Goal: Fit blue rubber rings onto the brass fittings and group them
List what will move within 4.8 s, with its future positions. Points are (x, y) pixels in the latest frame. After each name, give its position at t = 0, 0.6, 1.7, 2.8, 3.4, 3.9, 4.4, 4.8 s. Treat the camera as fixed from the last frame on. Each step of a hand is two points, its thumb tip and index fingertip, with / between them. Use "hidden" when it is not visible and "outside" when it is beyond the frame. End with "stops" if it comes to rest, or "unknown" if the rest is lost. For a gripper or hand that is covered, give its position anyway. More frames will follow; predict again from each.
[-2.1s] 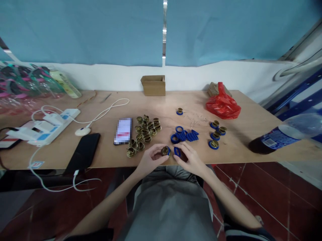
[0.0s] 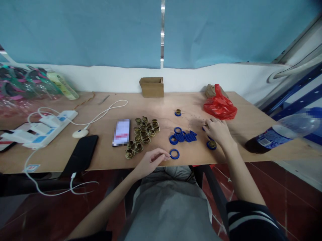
blue rubber ring: (174, 154) (174, 154) (174, 154) (175, 150) (166, 154) (166, 153) (166, 155) (167, 156)
brass fitting: (156, 128) (156, 126) (163, 149) (164, 150) (167, 154) (166, 153) (166, 155) (167, 158)
left hand: (166, 155)/(170, 157) (166, 155)/(170, 157) (164, 153)/(166, 146) (164, 154)/(165, 146) (163, 154)/(169, 152) (163, 153)/(168, 152) (164, 154)/(166, 156) (164, 155)/(166, 157)
right hand: (205, 125)/(207, 125) (157, 127)/(158, 126) (166, 144)/(169, 149) (174, 152)/(176, 145) (163, 160)/(167, 150) (166, 161)/(166, 148) (170, 156)/(167, 153) (171, 159)/(169, 157)

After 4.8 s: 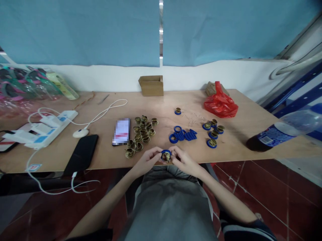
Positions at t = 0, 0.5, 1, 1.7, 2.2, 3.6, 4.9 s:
left hand: (164, 154)/(166, 156) (164, 154)/(166, 148) (165, 158)/(165, 147) (164, 152)/(166, 145) (167, 160)/(166, 149) stops
right hand: (171, 158)/(169, 156) (170, 151)/(169, 154) (169, 153)/(167, 154) (171, 152)/(168, 152) (168, 157)/(165, 154) (176, 139)/(173, 132) (181, 118)/(182, 115)

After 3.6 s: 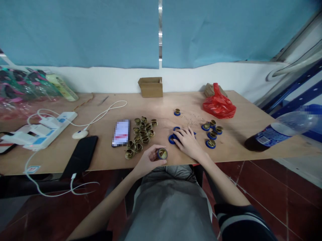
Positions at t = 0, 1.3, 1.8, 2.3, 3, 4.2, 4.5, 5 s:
left hand: (166, 162)/(166, 149) (166, 162)/(166, 150) (166, 162)/(166, 151) (166, 162)/(166, 150) (166, 163)/(166, 150) (167, 166)/(167, 155) (167, 164)/(166, 159) (167, 165)/(165, 161)
right hand: (175, 140)/(172, 133) (180, 119)/(181, 116) (179, 118)/(181, 117) unknown

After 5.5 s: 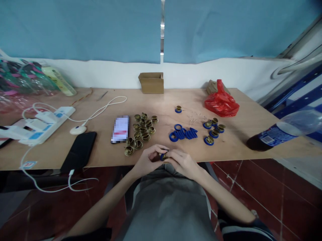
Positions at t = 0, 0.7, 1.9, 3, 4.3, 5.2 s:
blue rubber ring: (164, 157) (166, 157) (166, 154) (204, 130) stops
brass fitting: (164, 157) (164, 157) (166, 155) (204, 129) stops
brass fitting with blue ring: (178, 109) (178, 109) (178, 109) (178, 109) (176, 133) (226, 125)
left hand: (167, 162)/(166, 155) (168, 165)/(168, 151) (167, 160)/(169, 148) (166, 155)/(170, 157) (166, 154)/(169, 151) (166, 154)/(169, 155)
right hand: (167, 159)/(166, 160) (170, 157)/(171, 157) (167, 159)/(168, 154) (203, 118)/(202, 117) (178, 133)/(179, 133) (230, 122)/(231, 125)

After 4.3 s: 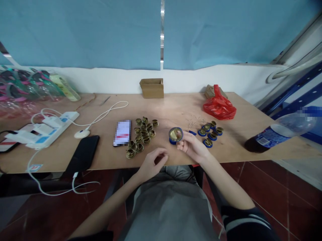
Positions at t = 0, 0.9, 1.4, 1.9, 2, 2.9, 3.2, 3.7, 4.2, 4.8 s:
brass fitting with blue ring: (176, 135) (223, 127) (222, 133) (222, 139) stops
blue rubber ring: hidden hidden hidden (195, 126) (194, 125) (181, 144) (179, 150) (171, 153) stops
brass fitting: (146, 139) (146, 139) (146, 139) (146, 139) (146, 139) (150, 141) (158, 146) (169, 153) stops
left hand: (166, 156)/(169, 153) (166, 156)/(169, 158) (166, 156)/(169, 158) (164, 156)/(168, 157) (160, 155)/(166, 153) (150, 145)/(151, 137) (155, 149)/(157, 143) (168, 161)/(169, 150) (167, 163)/(169, 148) (168, 159)/(170, 151)
right hand: (178, 136)/(178, 135) (227, 124)/(228, 127) unknown

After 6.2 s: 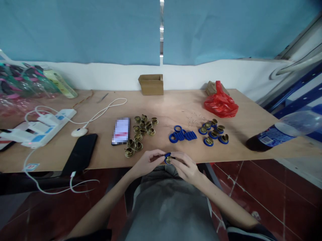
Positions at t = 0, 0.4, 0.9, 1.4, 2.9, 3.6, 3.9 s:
brass fitting: (168, 160) (169, 159) (169, 159) (169, 154) (165, 154) stops
left hand: (165, 157)/(169, 158) (164, 156)/(168, 158) (164, 157)/(167, 159) (165, 156)/(168, 148) (167, 162)/(169, 151) (167, 163)/(167, 154) (168, 164)/(167, 155)
right hand: (176, 164)/(168, 161) (176, 157)/(173, 152) (174, 158)/(169, 155) (175, 153)/(172, 148) (173, 159)/(167, 157) (180, 136)/(177, 130) (194, 119)/(193, 116)

